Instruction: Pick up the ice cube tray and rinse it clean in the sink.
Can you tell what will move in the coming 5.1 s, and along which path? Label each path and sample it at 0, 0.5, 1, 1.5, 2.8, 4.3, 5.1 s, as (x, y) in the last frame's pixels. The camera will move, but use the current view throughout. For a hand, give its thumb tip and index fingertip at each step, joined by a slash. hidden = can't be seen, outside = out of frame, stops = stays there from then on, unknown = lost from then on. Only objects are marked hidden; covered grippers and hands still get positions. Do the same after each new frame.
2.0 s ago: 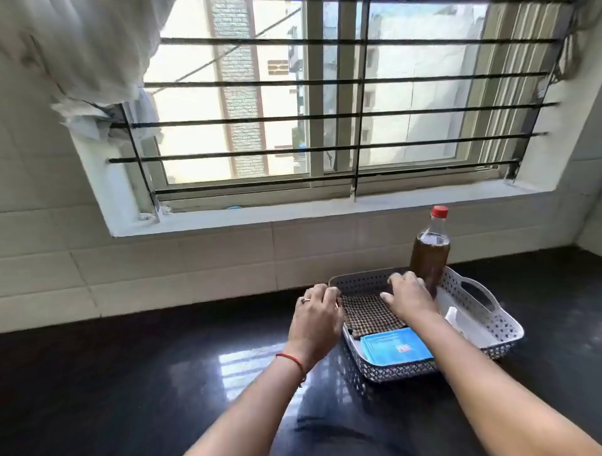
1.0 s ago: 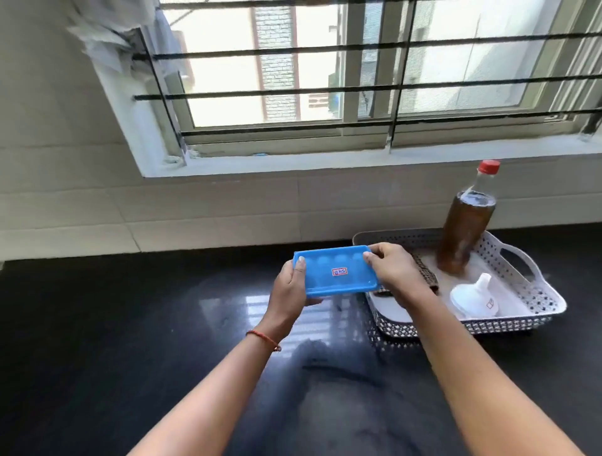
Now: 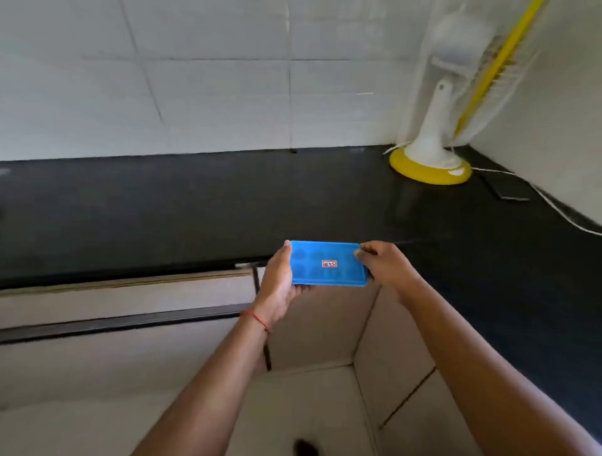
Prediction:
blue ice cube tray: (327, 266) (159, 235) (10, 239) outside outside outside outside
translucent blue tray lid: (327, 263) (154, 229) outside outside outside outside outside
left hand: (289, 242)/(308, 252) (103, 221)/(125, 223) outside outside outside outside outside
right hand: (356, 251)/(354, 251) (167, 206)/(171, 205) (4, 209)/(11, 210) outside outside outside outside

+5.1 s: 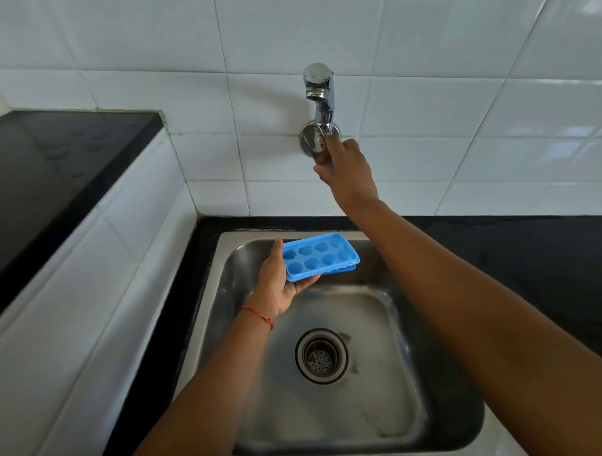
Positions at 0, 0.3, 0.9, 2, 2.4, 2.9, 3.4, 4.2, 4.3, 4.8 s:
blue ice cube tray: (319, 257) (322, 252) (317, 252) (334, 226) (326, 228) (310, 226) (303, 229) (303, 234) (300, 233) (293, 241)
left hand: (282, 239)/(301, 248) (283, 235)/(303, 244) (285, 230)/(308, 241) (298, 208)/(312, 217) (290, 208)/(303, 217) (279, 207)/(292, 216) (272, 208)/(286, 218) (268, 215)/(282, 223) (265, 215)/(279, 223) (261, 222)/(274, 231)
right hand: (320, 164)/(324, 138) (320, 166)/(322, 141) (316, 231)/(311, 224) (310, 236)/(302, 228) (304, 245)/(299, 247) (312, 232)/(308, 236) (303, 246)/(298, 242) (316, 246)/(311, 240) (313, 243)/(310, 237) (308, 256)/(302, 252)

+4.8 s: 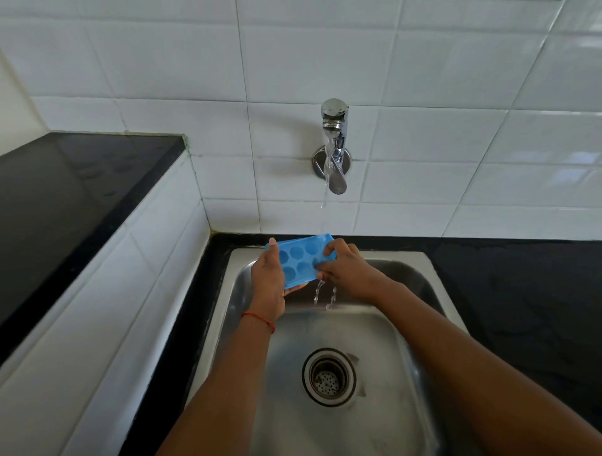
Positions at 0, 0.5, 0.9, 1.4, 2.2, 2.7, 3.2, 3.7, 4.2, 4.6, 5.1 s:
blue ice cube tray: (304, 260) (305, 264) (303, 262) (308, 271) (316, 272) (323, 278) (378, 290) (386, 288) (354, 287) (343, 280) (306, 264)
translucent blue tray lid: hidden hidden hidden hidden hidden hidden (334, 291) (327, 284) (315, 278) (328, 279) (301, 287)
left hand: (274, 240)/(285, 250) (271, 246)/(284, 253) (268, 244)/(281, 251) (276, 251)/(288, 258) (276, 260)/(292, 266) (286, 259)/(306, 271) (329, 283)/(321, 272) (322, 264)/(325, 259) (310, 251)/(302, 244) (330, 234)/(339, 252) (291, 261)/(299, 261)
right hand: (318, 275)/(313, 270) (332, 264)/(328, 262) (330, 266)/(322, 263) (322, 267)/(323, 255) (295, 295)/(290, 265) (318, 310)/(300, 287) (383, 274)/(381, 272) (395, 270)/(392, 269) (358, 267)/(357, 263) (338, 260)/(338, 257) (315, 269)/(307, 261)

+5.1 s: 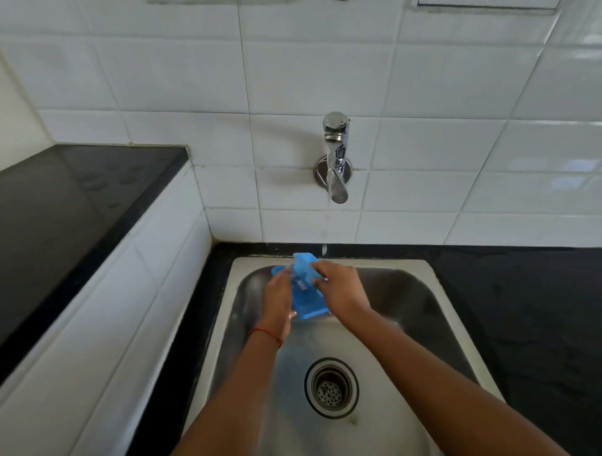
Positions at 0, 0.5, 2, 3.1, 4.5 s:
blue ice cube tray: (308, 274) (327, 267) (313, 287) (368, 288) (383, 352)
translucent blue tray lid: (303, 296) hidden (311, 321) (324, 304) (321, 342)
left hand: (293, 270)/(300, 270) (303, 262)/(319, 265) (292, 270)/(305, 272) (314, 318)/(313, 296) (307, 357)/(313, 348)
right hand: (317, 278)/(309, 270) (316, 297)/(310, 260) (324, 277)/(322, 287) (392, 319)/(384, 275) (388, 382)/(395, 346)

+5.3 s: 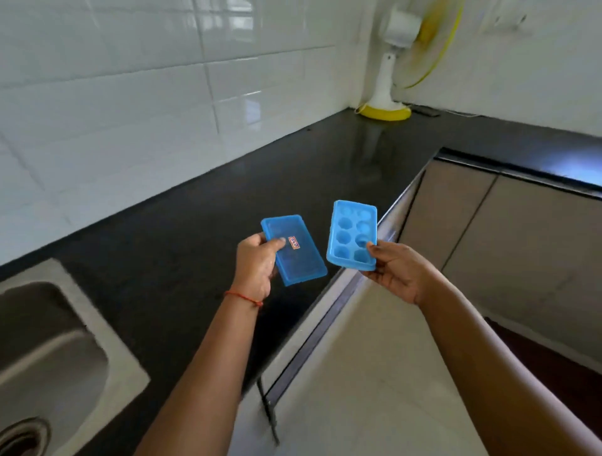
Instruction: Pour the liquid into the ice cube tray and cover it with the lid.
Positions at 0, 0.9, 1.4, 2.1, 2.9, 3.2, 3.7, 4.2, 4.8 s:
blue ice cube tray: (353, 235) outside outside outside stops
translucent blue tray lid: (293, 249) outside outside outside outside stops
left hand: (284, 241)/(284, 236) outside outside outside outside outside outside outside outside
right hand: (366, 244)/(357, 243) outside outside outside outside outside outside outside outside

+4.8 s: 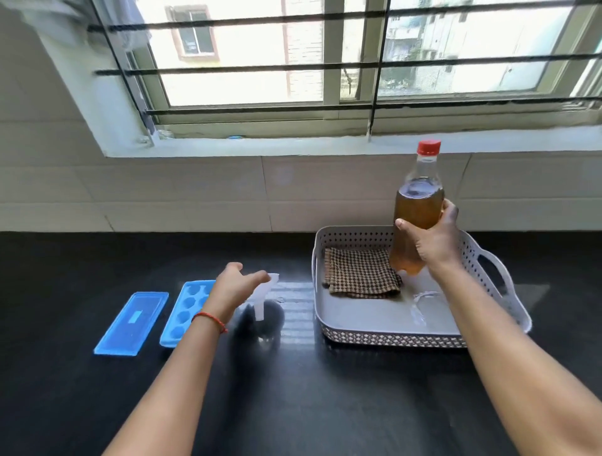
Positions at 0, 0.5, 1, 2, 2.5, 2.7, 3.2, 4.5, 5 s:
white plastic funnel: (261, 290) (255, 301) (220, 308) hidden hidden hidden hidden hidden hidden
plastic bottle of amber liquid: (417, 216) (297, 240) (254, 312) (252, 301) (251, 303) (250, 300) (250, 301) (245, 299) (269, 313)
red bottle cap: (429, 148) (295, 142) (226, 222) (240, 227) (232, 231) (234, 218) (230, 226) (230, 213) (229, 264)
left hand: (270, 274)/(239, 262) (267, 292)/(244, 273) (214, 224)/(256, 224) (236, 225)/(250, 213) (230, 230)/(251, 211) (250, 221)/(242, 201) (233, 230)/(241, 210) (242, 208)/(246, 198) (250, 258)/(243, 253)
right hand: (395, 219)/(435, 200) (265, 253)/(306, 218) (231, 322)/(254, 281) (227, 320)/(259, 275) (231, 325)/(251, 273) (224, 315)/(256, 274) (218, 324)/(256, 277) (212, 313)/(256, 264) (233, 334)/(277, 286)

